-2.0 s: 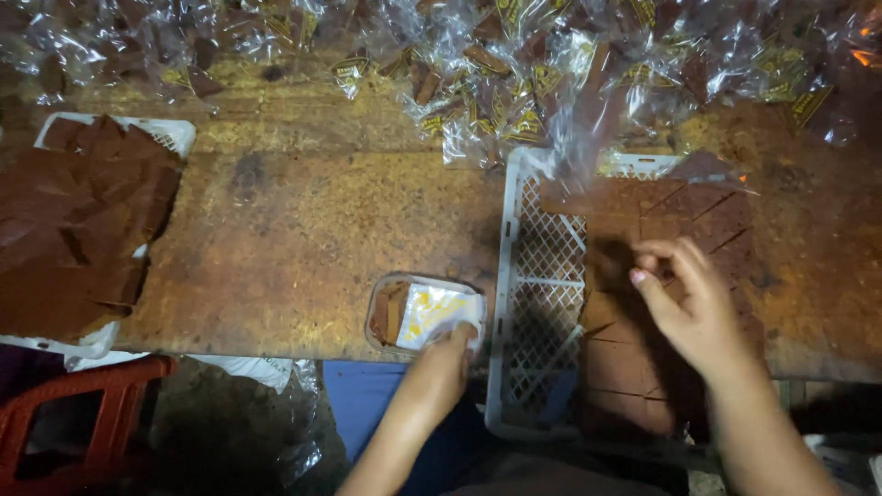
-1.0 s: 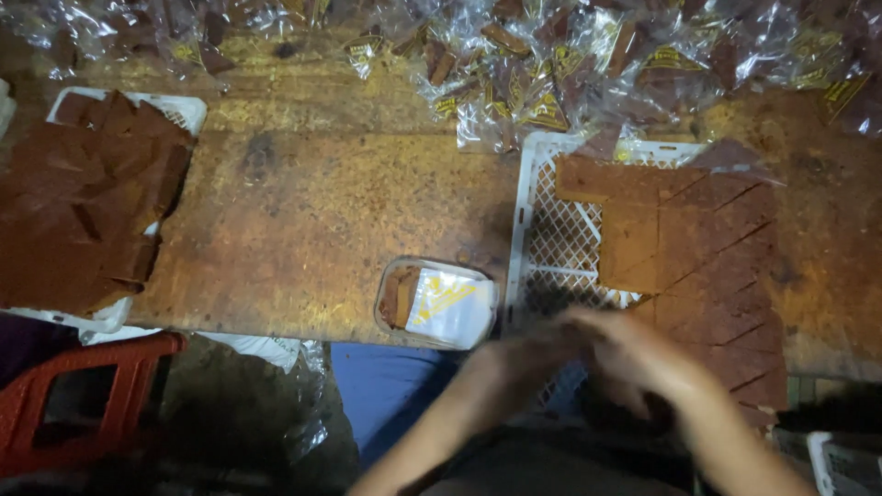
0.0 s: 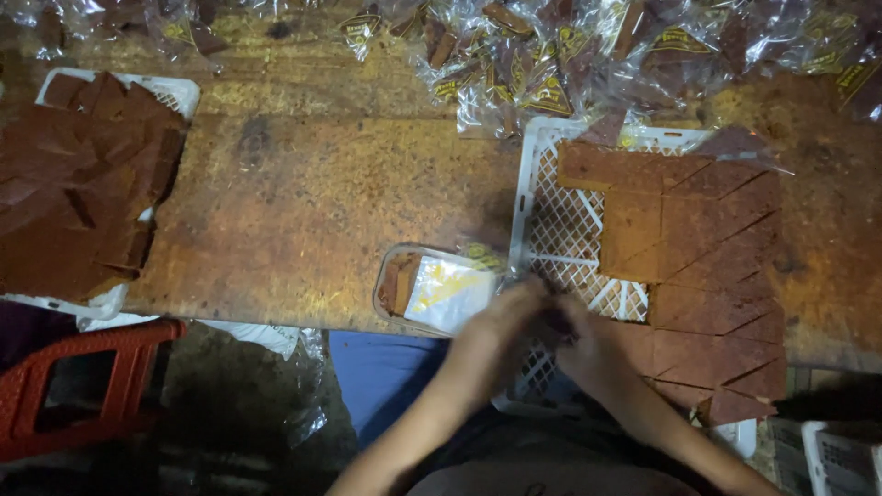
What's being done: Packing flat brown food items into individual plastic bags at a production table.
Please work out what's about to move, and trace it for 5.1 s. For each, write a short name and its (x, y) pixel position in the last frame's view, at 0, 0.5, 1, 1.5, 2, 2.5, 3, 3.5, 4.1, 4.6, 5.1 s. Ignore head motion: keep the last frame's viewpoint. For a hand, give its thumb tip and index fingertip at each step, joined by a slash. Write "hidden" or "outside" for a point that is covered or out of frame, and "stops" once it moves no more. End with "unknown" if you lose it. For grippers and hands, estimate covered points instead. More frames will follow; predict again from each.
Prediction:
brown triangular food piece: hidden (615, 338) (543, 297) (547, 303) (497, 323) (514, 291) (518, 288) hidden hidden hidden hidden
brown triangular food piece: hidden hidden hidden hidden hidden hidden hidden (612, 370) (521, 291) hidden hidden
brown triangular food piece: hidden hidden hidden hidden hidden hidden hidden hidden hidden (625, 392) (564, 297)
clear plastic bag with yellow label: hidden (458, 289) (456, 283) (465, 253) (453, 261) (463, 246) (504, 275) hidden hidden hidden hidden
clear plastic bag with yellow label: hidden hidden hidden hidden hidden hidden hidden (455, 288) (476, 251) hidden hidden
left hand: (530, 333)/(545, 293) (486, 325)/(468, 321) (480, 302)/(505, 277) (487, 310)/(511, 261) (451, 293)/(465, 274) (485, 312)/(504, 260) (517, 334)/(539, 307) (483, 312)/(467, 313) (505, 313)/(522, 268) (463, 331)/(473, 327) (470, 314)/(498, 283)
right hand: (549, 337)/(542, 307) (614, 361)/(619, 297) (576, 328)/(562, 304) (551, 326)/(530, 298) (468, 347)/(492, 313) (518, 318)/(510, 268) (518, 334)/(524, 308) (603, 384)/(588, 329) (547, 336)/(530, 303) (659, 317)/(654, 312) (594, 333)/(590, 312)

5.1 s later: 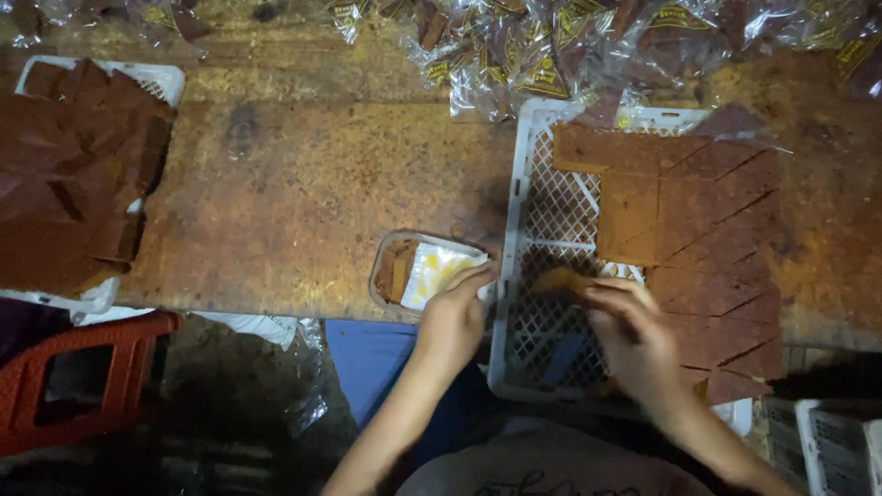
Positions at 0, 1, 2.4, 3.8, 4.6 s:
left hand: (468, 302)/(495, 270) (491, 320)/(494, 322) (463, 289)/(471, 287) (486, 314)/(502, 299) (476, 331)/(476, 323)
right hand: (592, 318)/(589, 297) (608, 319)/(606, 291) (595, 170)/(627, 140) (542, 313)/(521, 311) (619, 289)/(574, 261)

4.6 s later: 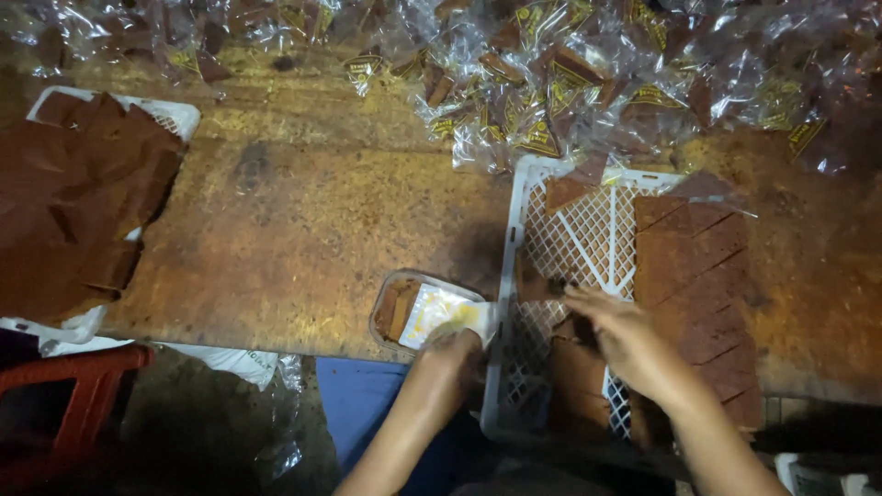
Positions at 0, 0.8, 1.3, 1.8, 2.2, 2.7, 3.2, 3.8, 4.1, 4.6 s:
brown triangular food piece: (533, 282) (533, 282) (533, 282) (495, 332) (567, 324) hidden hidden hidden hidden hidden
brown triangular food piece: hidden hidden (569, 365) (569, 365) (569, 365) (588, 318) (547, 360) hidden hidden hidden
brown triangular food piece: hidden hidden hidden hidden hidden (575, 389) (593, 372) (611, 354) (531, 341) hidden
clear plastic bag with yellow label: (462, 317) (477, 279) hidden hidden hidden hidden hidden hidden hidden hidden
clear plastic bag with yellow label: hidden hidden (457, 322) (460, 322) (574, 327) hidden hidden hidden hidden hidden
clear plastic bag with yellow label: hidden hidden hidden hidden hidden hidden hidden (456, 324) (488, 293) hidden
left hand: (470, 369)/(470, 361) (501, 344)/(517, 296) (476, 372)/(476, 358) (485, 347)/(496, 310) (482, 350)/(494, 334) (463, 349)/(474, 333) (507, 369)/(528, 351) (476, 356)/(478, 350) (513, 351)/(532, 308) (455, 359)/(465, 362)
right hand: (605, 331)/(564, 303) (532, 369)/(517, 326) (574, 257)/(574, 210) (535, 358)/(507, 336) (612, 339)/(594, 315) (594, 330)/(595, 323) (588, 369)/(550, 359) (606, 367)/(616, 345) (560, 381)/(532, 339) (595, 350)/(582, 308)

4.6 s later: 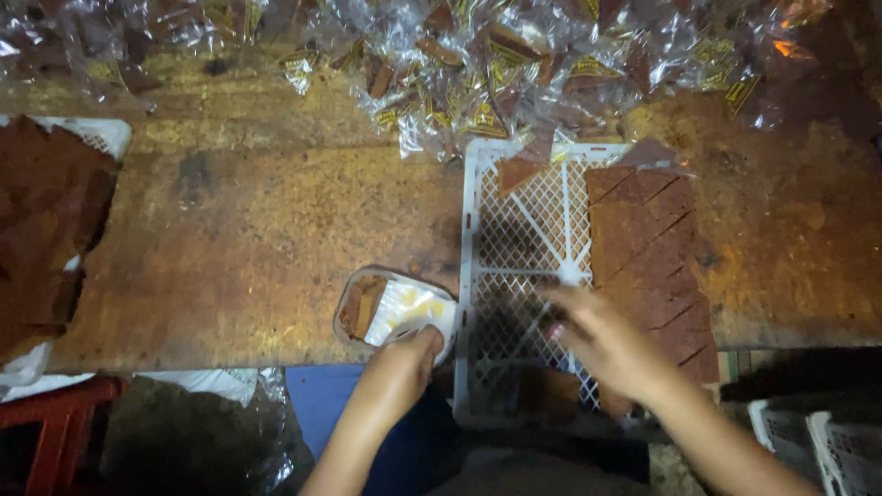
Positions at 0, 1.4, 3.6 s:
left hand: (419, 357)/(429, 358) (505, 397)/(520, 370) (311, 296)/(305, 286)
right hand: (553, 333)/(536, 294) (546, 358)/(519, 352) unknown

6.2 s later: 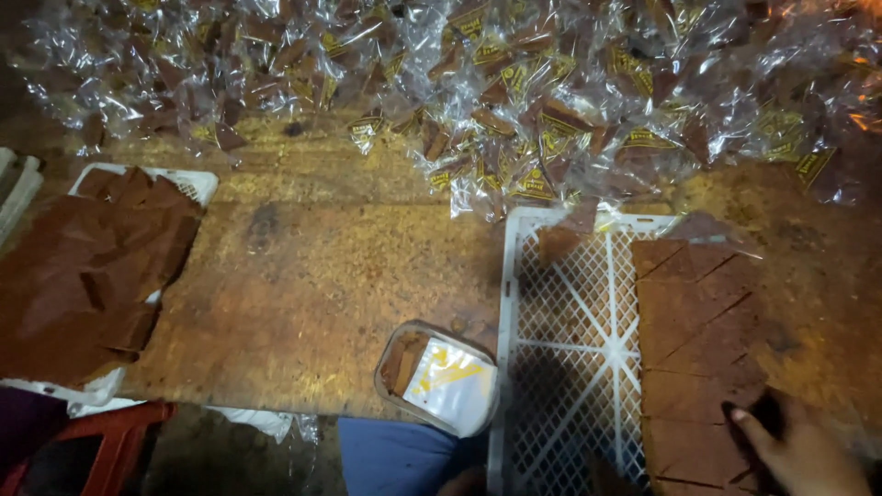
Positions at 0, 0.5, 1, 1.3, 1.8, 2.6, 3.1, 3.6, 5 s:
brown triangular food piece: hidden hidden hidden hidden (601, 388) (574, 384) (556, 382) (515, 380) hidden
clear plastic bag with yellow label: hidden hidden hidden hidden hidden hidden (430, 382) (509, 384) hidden
right hand: (735, 409)/(767, 395) (736, 400)/(797, 377) (729, 417)/(745, 373) (687, 421)/(699, 374) (607, 406)/(634, 394) (565, 403)/(546, 379) (558, 404)/(558, 363) (556, 398)/(538, 376) (551, 400)/(553, 360)

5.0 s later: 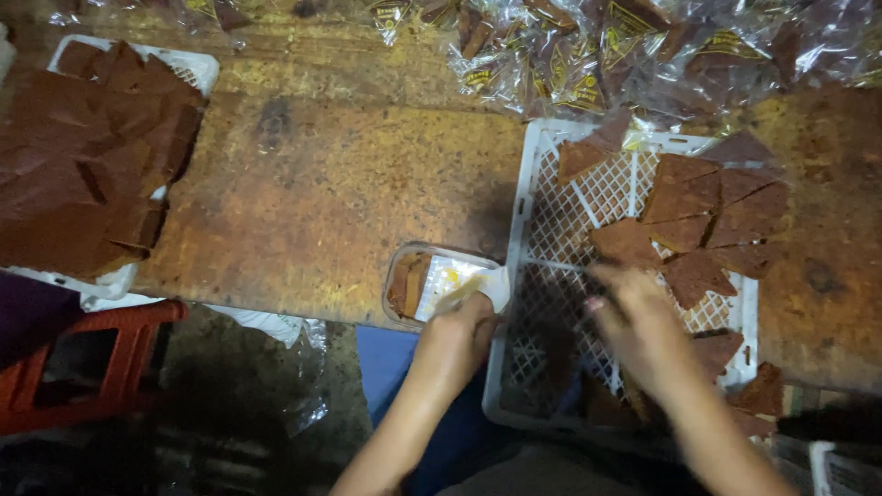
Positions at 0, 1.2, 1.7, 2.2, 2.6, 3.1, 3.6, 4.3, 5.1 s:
brown triangular food piece: (696, 277) (696, 277) (667, 291) (619, 308) (737, 175) hidden hidden hidden hidden
brown triangular food piece: hidden hidden (642, 361) (642, 361) (642, 361) (591, 297) (560, 303) hidden hidden
clear plastic bag with yellow label: hidden hidden hidden hidden (462, 289) (468, 290) (535, 292) hidden hidden
left hand: (491, 325)/(479, 321) (577, 400)/(608, 358) (479, 333)/(488, 316) (481, 331)/(492, 328) (479, 327)/(478, 320) (483, 320)/(487, 310) (556, 378)/(596, 337) (474, 302)/(468, 303) (486, 324)/(491, 316)
right hand: (590, 313)/(596, 275) (589, 354)/(574, 327) (673, 316)/(680, 298) (622, 330)/(637, 320) (828, 365)/(857, 371) (601, 320)/(615, 295) (592, 355)/(583, 296) (674, 369)/(672, 341) (628, 347)/(623, 296)

